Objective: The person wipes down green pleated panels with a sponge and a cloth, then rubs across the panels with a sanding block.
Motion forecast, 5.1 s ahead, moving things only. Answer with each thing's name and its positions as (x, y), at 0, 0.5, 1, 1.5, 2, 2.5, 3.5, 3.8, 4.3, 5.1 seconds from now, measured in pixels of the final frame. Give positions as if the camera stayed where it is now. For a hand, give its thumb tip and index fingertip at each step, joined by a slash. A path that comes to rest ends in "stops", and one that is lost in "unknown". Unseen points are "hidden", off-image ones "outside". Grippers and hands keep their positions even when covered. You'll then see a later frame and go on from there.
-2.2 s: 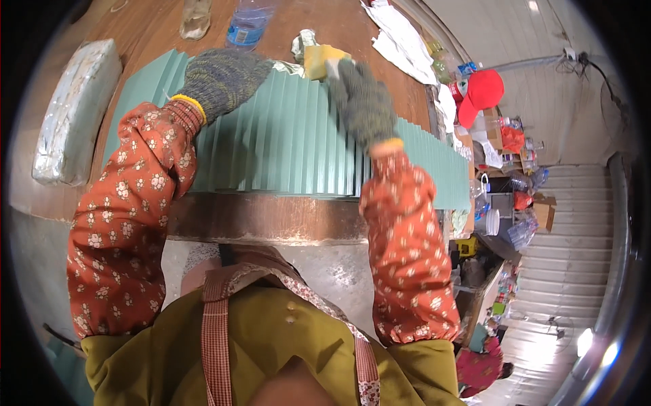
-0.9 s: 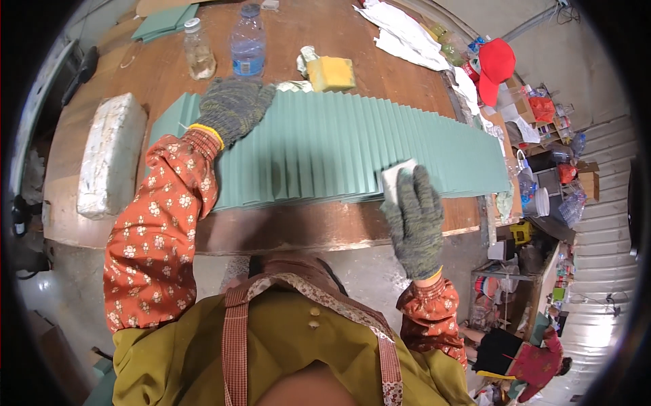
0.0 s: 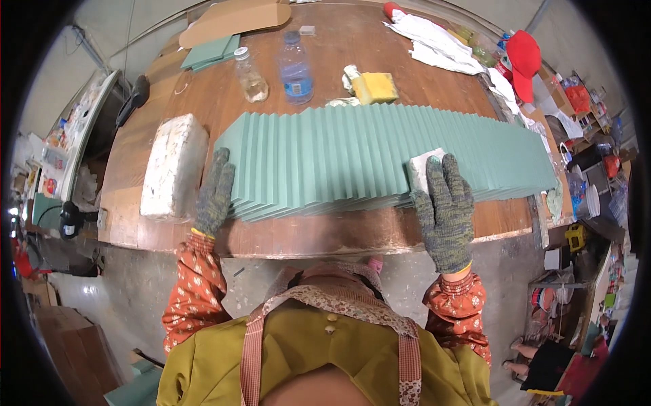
white rectangular sanding block: (426, 172) (400, 115) (381, 154) (410, 219) (390, 185) (339, 87) (369, 93) (372, 103) (424, 199) (467, 145)
left hand: (230, 178)/(227, 157) (226, 190)/(223, 172) (227, 183)/(223, 171) (269, 125)/(265, 117) (322, 195)/(317, 167) (338, 208)/(329, 179) (337, 213)/(328, 187) (335, 210)/(326, 185) (326, 212)/(318, 185) (369, 219)/(360, 194)
right hand: (420, 197)/(433, 163) (396, 132)/(403, 105) (383, 178)/(385, 144) (404, 251)/(415, 212) (395, 217)/(396, 179) (338, 98)/(346, 84) (371, 104)/(376, 88) (370, 115)/(378, 98) (418, 230)/(429, 187) (486, 161)/(478, 138)

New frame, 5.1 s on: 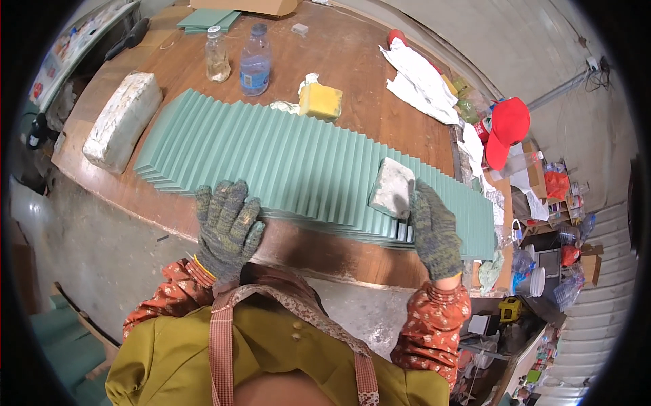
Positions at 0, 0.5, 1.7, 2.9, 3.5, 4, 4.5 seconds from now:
white rectangular sanding block: (393, 188) (388, 198) (296, 126) (324, 220) (345, 179) (367, 184) (379, 142)
left hand: (259, 226)/(256, 199) (251, 236)/(237, 212) (257, 240)/(245, 216) (268, 245)/(259, 233) (313, 251)/(309, 236) (317, 235)/(319, 218) (304, 225)/(302, 201)
right hand: (408, 210)/(409, 184) (392, 199)/(370, 173) (305, 150)/(294, 117) (340, 240)/(313, 217) (353, 188)/(344, 155) (371, 203)/(371, 170) (381, 164)/(381, 139)

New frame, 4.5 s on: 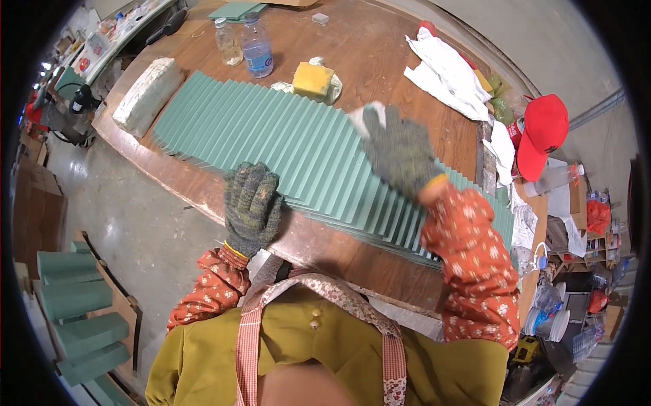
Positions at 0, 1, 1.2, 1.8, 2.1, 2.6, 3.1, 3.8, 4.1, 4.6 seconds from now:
white rectangular sanding block: (368, 121) (348, 116) (314, 211) (380, 95) (391, 148) (396, 137) (387, 159) (407, 128) (438, 161) (445, 142)
left hand: (278, 200)/(275, 175) (274, 198)/(270, 173) (271, 199)/(267, 175) (277, 203)/(273, 178) (274, 192)/(273, 166) (364, 126)/(353, 119) (359, 121)/(348, 120) (365, 133)/(364, 129) (371, 140)/(370, 138) (366, 138)/(366, 134)
right hand: (369, 146)/(373, 120) (353, 130)/(347, 113) (329, 229)/(318, 198) (376, 106)/(385, 91) (384, 172)/(394, 139) (394, 168)/(398, 137) (371, 169)/(395, 147) (392, 144)/(411, 122) (416, 174)/(439, 146) (427, 152)/(443, 133)

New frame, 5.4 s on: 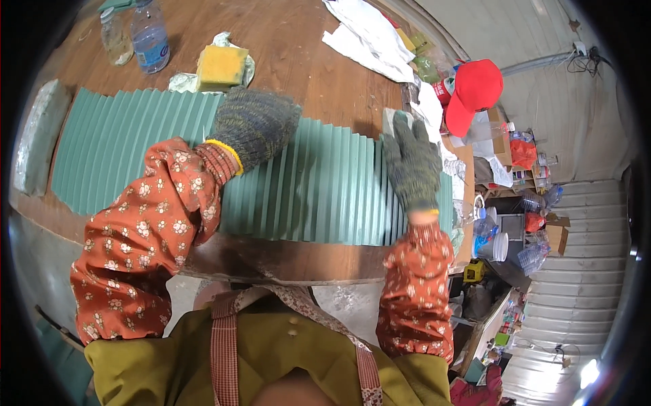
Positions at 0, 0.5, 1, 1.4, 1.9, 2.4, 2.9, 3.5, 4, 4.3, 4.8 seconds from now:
white rectangular sanding block: (398, 125) (383, 114) (389, 129) (371, 165) (369, 134) (365, 121) (340, 110) (344, 259) (344, 159) (365, 208) (313, 232)
left hand: (286, 118)/(280, 113) (282, 119)/(278, 115) (283, 122)/(282, 117) (280, 124)/(280, 119) (290, 124)/(289, 119) (288, 130)/(285, 124) (278, 128)/(281, 116) (283, 122)/(283, 107) (293, 119)/(291, 114) (294, 122)/(291, 115) (304, 113)/(303, 100)
right hand: (383, 140)/(397, 118) (380, 136)/(390, 117) (384, 146)/(390, 122) (360, 182)/(371, 152) (360, 156)/(370, 127) (354, 141)/(364, 114) (324, 131)/(333, 105) (331, 279)/(342, 250) (336, 195)/(347, 159) (355, 228)/(366, 194) (304, 253)/(309, 209)

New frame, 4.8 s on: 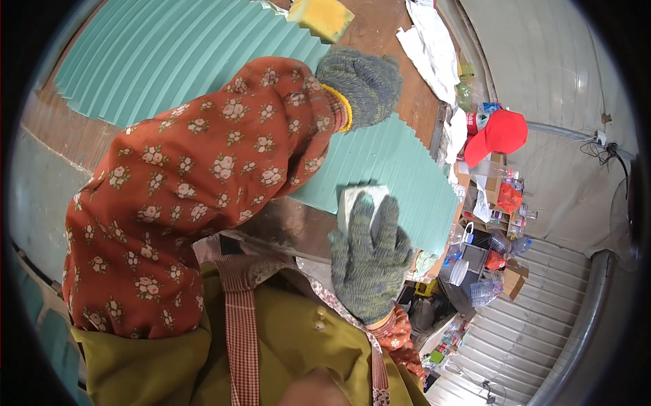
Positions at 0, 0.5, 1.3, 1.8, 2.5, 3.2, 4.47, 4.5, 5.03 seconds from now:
white rectangular sanding block: (363, 213) (349, 214) (382, 250) (391, 247) (359, 253) (347, 296) (410, 124) (413, 115) (403, 178)
left hand: (376, 92)/(378, 80) (377, 89)/(378, 80) (371, 97)/(373, 78) (365, 89)/(366, 76) (350, 104)/(355, 98) (378, 133)/(384, 105) (366, 98)/(374, 81) (366, 97)/(374, 79) (357, 79)/(362, 61)
right hand: (342, 231)/(372, 191) (344, 255)/(363, 213) (360, 279)/(375, 243) (412, 265)/(398, 236) (324, 252)/(371, 242) (312, 288)/(353, 277) (392, 148)/(407, 128) (398, 139)/(411, 121) (393, 203)/(403, 185)

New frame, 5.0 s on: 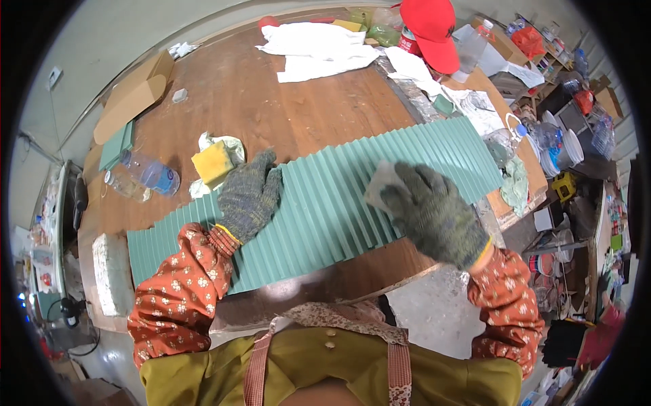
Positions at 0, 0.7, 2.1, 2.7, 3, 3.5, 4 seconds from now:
white rectangular sanding block: (387, 188) (379, 191) (405, 181) (420, 181) (391, 120) (399, 108) (412, 123)
left hand: (277, 173)/(269, 156) (261, 171)/(255, 155) (254, 177)/(251, 160) (286, 198)/(268, 177) (293, 196)/(269, 175) (289, 195)/(268, 173) (282, 199)/(262, 179)
right hand: (401, 215)/(392, 194) (393, 208)/(381, 188) (420, 202)/(406, 185) (434, 188)/(422, 180) (407, 141)/(396, 128) (418, 130)/(412, 120) (425, 147)/(420, 132)

